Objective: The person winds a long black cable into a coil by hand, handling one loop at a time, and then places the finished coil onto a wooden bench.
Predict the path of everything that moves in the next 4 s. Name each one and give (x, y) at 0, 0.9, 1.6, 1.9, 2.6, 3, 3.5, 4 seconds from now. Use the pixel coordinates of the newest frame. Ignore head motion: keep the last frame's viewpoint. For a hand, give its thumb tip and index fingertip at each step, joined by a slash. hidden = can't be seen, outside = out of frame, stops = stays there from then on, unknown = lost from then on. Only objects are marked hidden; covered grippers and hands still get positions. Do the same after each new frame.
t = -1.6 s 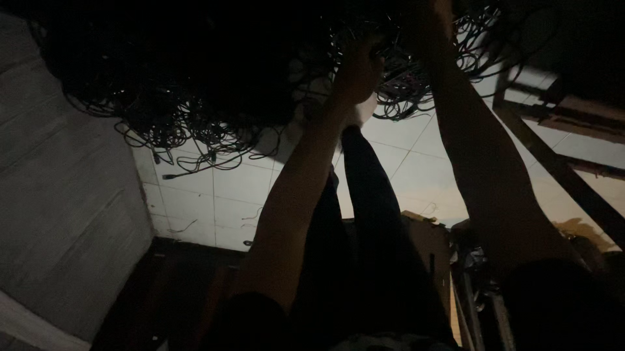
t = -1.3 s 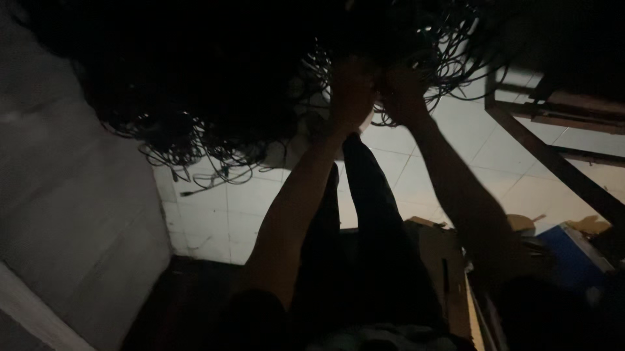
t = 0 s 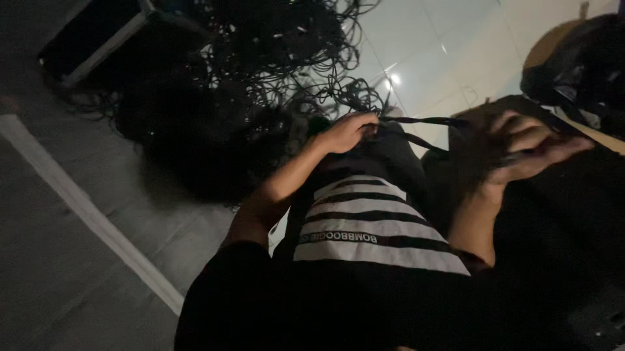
tangled black cable: (400, 125) (471, 107) (490, 125) (499, 132) (581, 98) (558, 103) (534, 108) (617, 120)
left hand: (364, 134)/(374, 130) (507, 110)/(528, 91) (454, 128)/(453, 130) (493, 123)/(489, 120) outside outside outside (606, 134)/(611, 131)
right hand: (505, 136)/(479, 134) (443, 134)/(442, 128) (591, 120)/(561, 111) (587, 138)/(558, 151) (554, 105)/(587, 75) (489, 79)/(494, 74) (497, 96)/(494, 90) outside

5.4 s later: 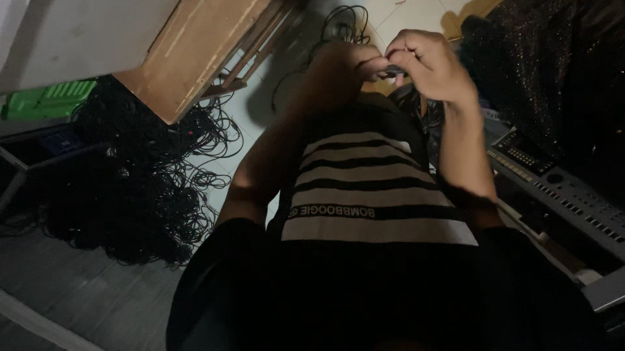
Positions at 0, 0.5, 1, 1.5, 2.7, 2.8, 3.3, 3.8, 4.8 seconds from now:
tangled black cable: (386, 70) (360, 64) (333, 54) (353, 57) (335, 69) (323, 66) (338, 62) (338, 55) (358, 43)
left hand: (386, 61)/(379, 70) (347, 32)/(351, 34) (292, 34)/(286, 38) (302, 82)/(304, 73) (377, 107)/(376, 99) (382, 110)/(372, 99) (345, 67)/(342, 63) (344, 58)/(338, 39) (378, 55)/(376, 47)
right hand: (392, 54)/(391, 62) (386, 79)/(391, 63) (467, 12)/(460, 42) outside/(569, 8) (403, 61)/(420, 29) (363, 92)/(371, 54) outside (374, 66)/(373, 29) (398, 26)/(402, 31)

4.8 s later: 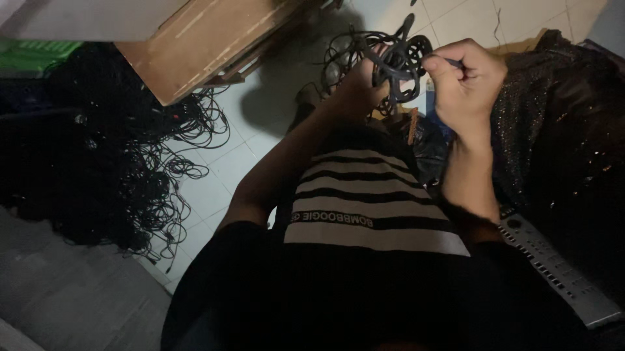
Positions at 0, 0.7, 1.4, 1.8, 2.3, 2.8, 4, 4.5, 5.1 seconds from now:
tangled black cable: (389, 64) (382, 62) (373, 59) (372, 61) (372, 62) (371, 73) (369, 75) (351, 73) (355, 76)
left hand: (403, 80)/(401, 72) (383, 78)/(379, 61) (373, 82)/(375, 69) (329, 45)/(328, 49) (243, 25)/(259, 33) (371, 100)/(377, 82) (358, 50)/(360, 63) (334, 42)/(340, 47) (357, 73)/(352, 63)
right hand: (432, 57)/(434, 63) (411, 67)/(438, 61) (386, 76)/(398, 57) (456, 65)/(466, 40) (505, 73)/(520, 67) (362, 79)/(369, 53) (390, 66)/(408, 57) (393, 61)/(383, 62) (395, 64)/(395, 62)

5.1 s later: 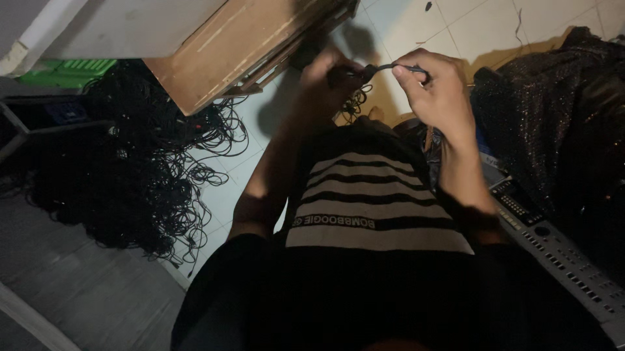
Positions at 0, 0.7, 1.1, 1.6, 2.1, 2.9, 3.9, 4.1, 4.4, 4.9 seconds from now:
tangled black cable: (359, 82) (357, 79) (360, 82) (362, 83) (366, 85) (372, 91) (361, 92) (358, 97) (356, 94) (353, 91)
left hand: (361, 79)/(356, 70) (359, 68)/(346, 64) (355, 70)/(353, 67) (359, 70)/(354, 67) (374, 82)/(348, 27) (374, 84)/(375, 84) (361, 70)/(355, 73) (340, 54)/(353, 69) (351, 49)/(352, 40) (342, 34)/(343, 8)
right hand: (398, 68)/(399, 67) (401, 74)/(402, 70) (402, 67)/(403, 68) (394, 84)/(394, 78) (389, 102)/(395, 86) (389, 88)/(381, 61) (442, 37)/(436, 41) (496, 24)/(487, 27) (426, 62)/(446, 27) (368, 88)/(361, 77)

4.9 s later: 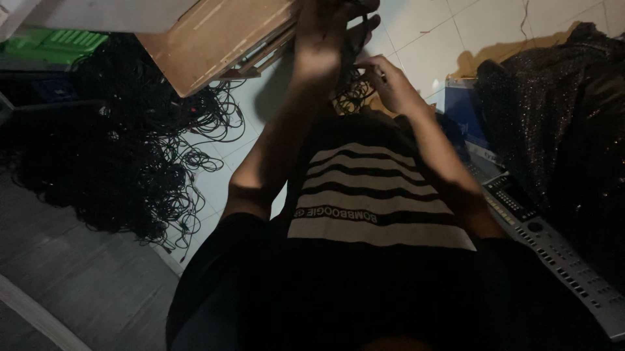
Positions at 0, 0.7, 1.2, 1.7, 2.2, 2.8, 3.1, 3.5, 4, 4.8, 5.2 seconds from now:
tangled black cable: (353, 78) (373, 58) (395, 71) (383, 54) (384, 59) (385, 66) (400, 60) (398, 63) (401, 54) (377, 56) (390, 57)
left hand: (347, 15)/outside (379, 43)/(382, 24) (400, 81)/(399, 70) (405, 58)/(403, 70) (418, 23)/(413, 19) (388, 77)/(379, 71) (394, 71)/(394, 61) (400, 72)/(397, 67) (406, 64)/(400, 67) (360, 34)/(360, 31) (415, 78)/(414, 78)
right hand: (368, 76)/(362, 64) (367, 72)/(364, 66) (552, 36)/(558, 36) (504, 49)/(578, 13) (371, 62)/(381, 46) (410, 56)/(405, 57) (421, 58)/(421, 62) (421, 67)/(431, 64) (411, 72)/(419, 64) (397, 115)/(407, 112) (443, 117)/(455, 115)

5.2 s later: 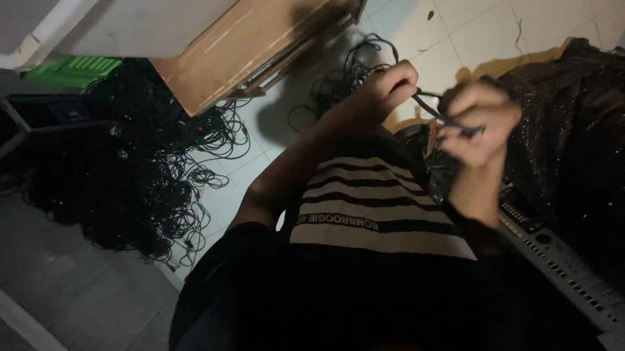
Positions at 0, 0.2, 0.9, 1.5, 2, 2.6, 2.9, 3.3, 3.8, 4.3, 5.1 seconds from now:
tangled black cable: (381, 76) (387, 77) (379, 72) (376, 65) (375, 67) (365, 67) (360, 61) (370, 74) (373, 69) (369, 77) (363, 70)
left hand: (406, 94)/(405, 95) (398, 51)/(393, 54) (369, 29)/(368, 28) (368, 24)/(374, 27) (376, 66)/(384, 50) (335, 33)/(331, 26) (331, 28)/(322, 17) (378, 46)/(370, 33) (400, 92)/(402, 93) (366, 61)/(376, 45) (380, 47)/(392, 46)
right hand: (434, 130)/(445, 128) (389, 97)/(394, 96) (520, 111)/(521, 74) (376, 92)/(392, 62) (413, 55)/(409, 47) (412, 63)/(404, 73) (399, 79)/(399, 84) (369, 81)/(370, 79) (411, 72)/(406, 80) (445, 129)/(455, 130) (386, 94)/(372, 90)

